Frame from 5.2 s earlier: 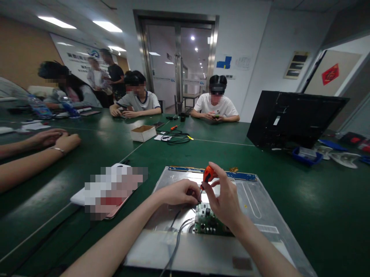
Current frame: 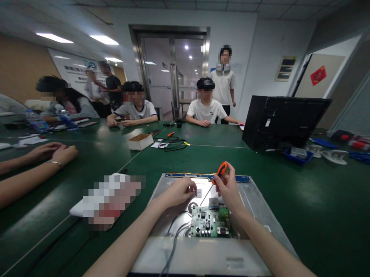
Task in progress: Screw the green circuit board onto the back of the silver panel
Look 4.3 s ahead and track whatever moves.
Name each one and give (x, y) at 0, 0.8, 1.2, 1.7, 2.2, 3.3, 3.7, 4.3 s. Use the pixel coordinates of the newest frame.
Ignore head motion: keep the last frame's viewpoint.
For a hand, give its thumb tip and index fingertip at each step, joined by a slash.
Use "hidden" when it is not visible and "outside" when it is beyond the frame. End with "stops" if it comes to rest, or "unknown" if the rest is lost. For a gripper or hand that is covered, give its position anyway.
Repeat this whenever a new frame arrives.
orange and black screwdriver: (219, 175) (221, 172) (223, 171) (222, 173) (221, 173) (217, 178) (215, 185) (214, 191)
left hand: (193, 193)/(195, 193) (193, 192)/(190, 194) (193, 199)/(190, 200) unknown
right hand: (214, 174)/(222, 164) (216, 173)/(225, 162) (218, 175)/(227, 159) (218, 177)/(226, 159) (216, 178)/(224, 160) (212, 185)/(219, 164) (211, 192)/(219, 171) (211, 199)/(220, 176)

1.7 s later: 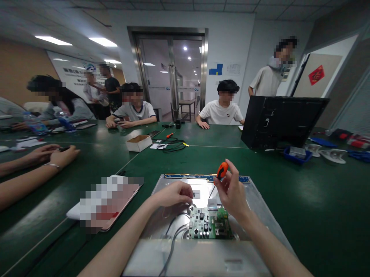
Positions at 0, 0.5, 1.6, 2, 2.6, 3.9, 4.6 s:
orange and black screwdriver: (220, 174) (219, 174) (215, 179) (212, 186) (212, 192) (204, 199) (200, 201)
right hand: (216, 178)/(224, 159) (214, 179)/(222, 160) (210, 185)/(217, 165) (208, 193)/(216, 171) (209, 200)/(217, 176) (202, 209)/(207, 183) (199, 211)/(203, 184)

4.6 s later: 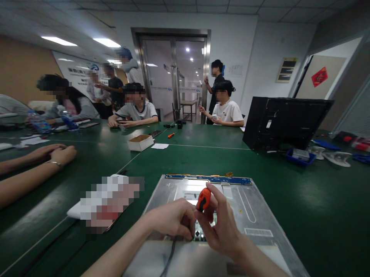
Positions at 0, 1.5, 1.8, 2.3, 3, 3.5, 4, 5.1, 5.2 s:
orange and black screwdriver: (202, 202) (196, 209) (195, 211) (195, 210) (193, 210) (196, 209) (196, 210) (198, 207) (198, 207)
right hand: (201, 213)/(206, 185) (197, 220)/(196, 193) (196, 223)/(193, 195) (196, 223)/(195, 197) (196, 221)/(192, 196) (198, 218)/(197, 193) (198, 219)/(197, 194) (198, 217)/(198, 191) (198, 217)/(198, 191)

